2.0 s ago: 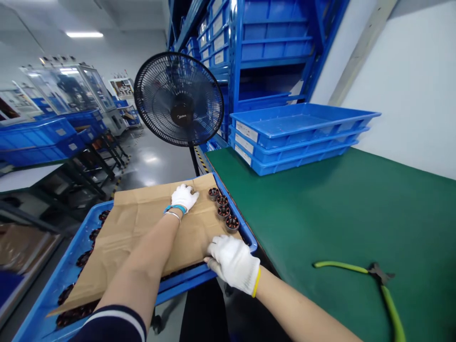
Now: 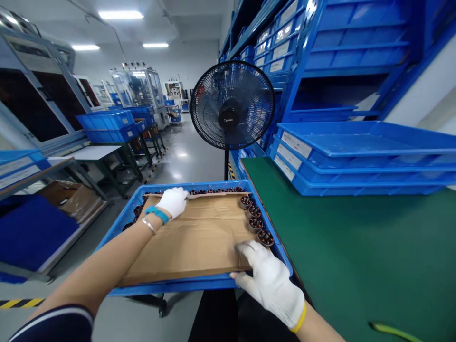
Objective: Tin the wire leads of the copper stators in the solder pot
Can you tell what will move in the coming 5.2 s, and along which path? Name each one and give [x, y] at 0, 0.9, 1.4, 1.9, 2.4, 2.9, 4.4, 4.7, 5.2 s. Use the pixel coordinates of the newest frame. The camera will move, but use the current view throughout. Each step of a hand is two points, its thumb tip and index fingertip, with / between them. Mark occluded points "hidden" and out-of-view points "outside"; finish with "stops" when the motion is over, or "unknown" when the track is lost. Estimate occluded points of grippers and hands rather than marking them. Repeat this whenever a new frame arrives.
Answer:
brown paper sheet: [192, 237] [192, 243] [187, 243] [187, 243] [188, 243] [195, 240] [193, 235] [189, 235] [185, 226]
left hand: [188, 198]/[185, 196] [203, 192]/[199, 190] [211, 194]/[205, 192] [222, 192]/[221, 188] [244, 186]/[239, 187] [194, 171]/[183, 170] [210, 205]/[212, 192] [214, 202]/[212, 191] [219, 201]/[212, 192]
right hand: [234, 268]/[235, 249] [202, 215]/[211, 204] [202, 215]/[212, 203] [203, 218]/[213, 199] [204, 216]/[213, 201] [203, 218]/[212, 204] [209, 212]/[215, 201] [209, 212]/[219, 202] [212, 279]/[231, 266]

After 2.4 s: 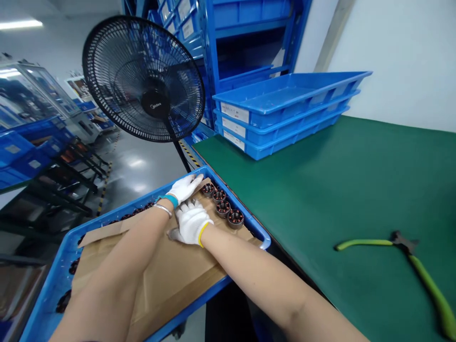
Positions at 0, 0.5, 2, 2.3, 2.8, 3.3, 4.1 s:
brown paper sheet: [160, 271] [165, 263] [159, 261] [156, 262] [145, 264] [155, 256] [127, 294]
left hand: [201, 175]/[199, 178] [135, 184]/[122, 188] [173, 212]/[171, 197] [177, 207]/[171, 195] [181, 203]/[171, 196] [160, 241]/[147, 224] [100, 284]/[74, 272]
right hand: [169, 230]/[175, 206] [169, 232]/[175, 210] [173, 222]/[177, 206] [174, 222]/[182, 204] [197, 300]/[214, 270] [209, 284]/[226, 264] [215, 279]/[221, 261]

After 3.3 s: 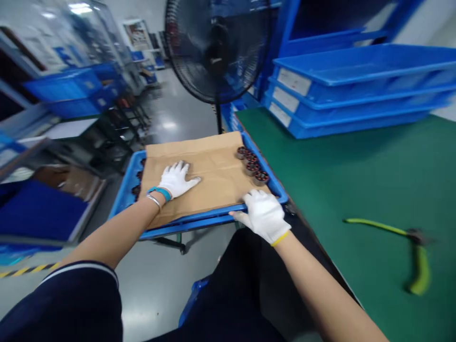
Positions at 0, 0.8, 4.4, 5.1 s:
brown paper sheet: [199, 179] [190, 183] [420, 311] [420, 311]
left hand: [197, 178]/[187, 165] [160, 187]/[143, 177] outside outside

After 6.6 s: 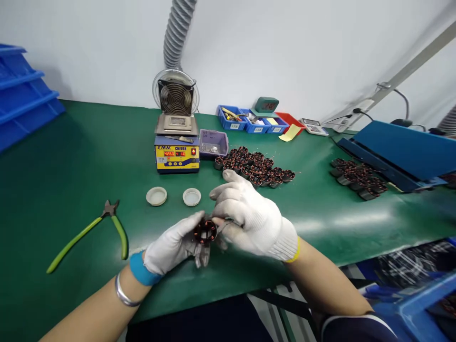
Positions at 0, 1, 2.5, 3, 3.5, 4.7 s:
copper-wound stator: [205, 231] [214, 213] [204, 185] [200, 134] [177, 98] [161, 223]
right hand: [215, 218]/[215, 224] [216, 217]/[203, 200] [204, 188]/[198, 179] [196, 135]/[191, 134] [178, 101]/[177, 100] [168, 226]/[150, 203]

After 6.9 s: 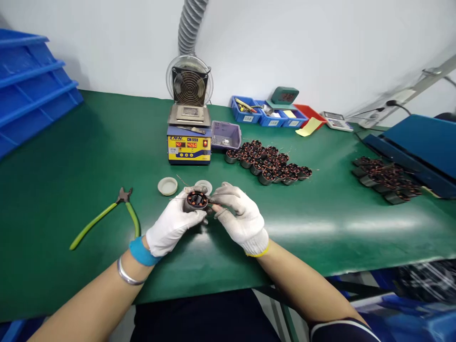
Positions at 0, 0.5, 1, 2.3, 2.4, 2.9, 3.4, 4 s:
copper-wound stator: [197, 201] [195, 233] [194, 209] [213, 207] [211, 207] [223, 189] [222, 181] [212, 138]
left hand: [216, 212]/[207, 192] [206, 192]/[207, 215] [210, 209]/[212, 204] [196, 200]/[192, 209] [196, 204]/[192, 212] [215, 235]/[208, 237] [221, 243]/[213, 241] [222, 242]/[209, 243]
right hand: [216, 205]/[211, 205] [199, 225]/[192, 223] unknown

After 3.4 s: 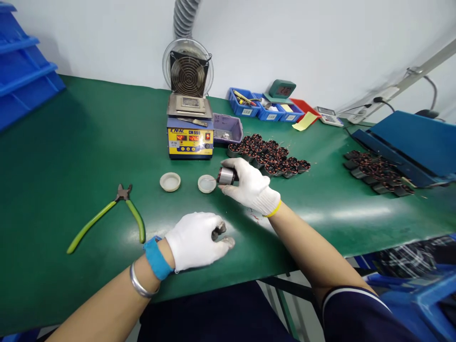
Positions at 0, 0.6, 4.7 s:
copper-wound stator: [227, 176] [217, 131] hidden
copper-wound stator: [233, 150] hidden [203, 204]
left hand: [230, 238]/[221, 237] [232, 237]/[218, 239] [194, 180]/[211, 195]
right hand: [223, 185]/[219, 163] [215, 132]/[207, 126] [225, 210]/[220, 199]

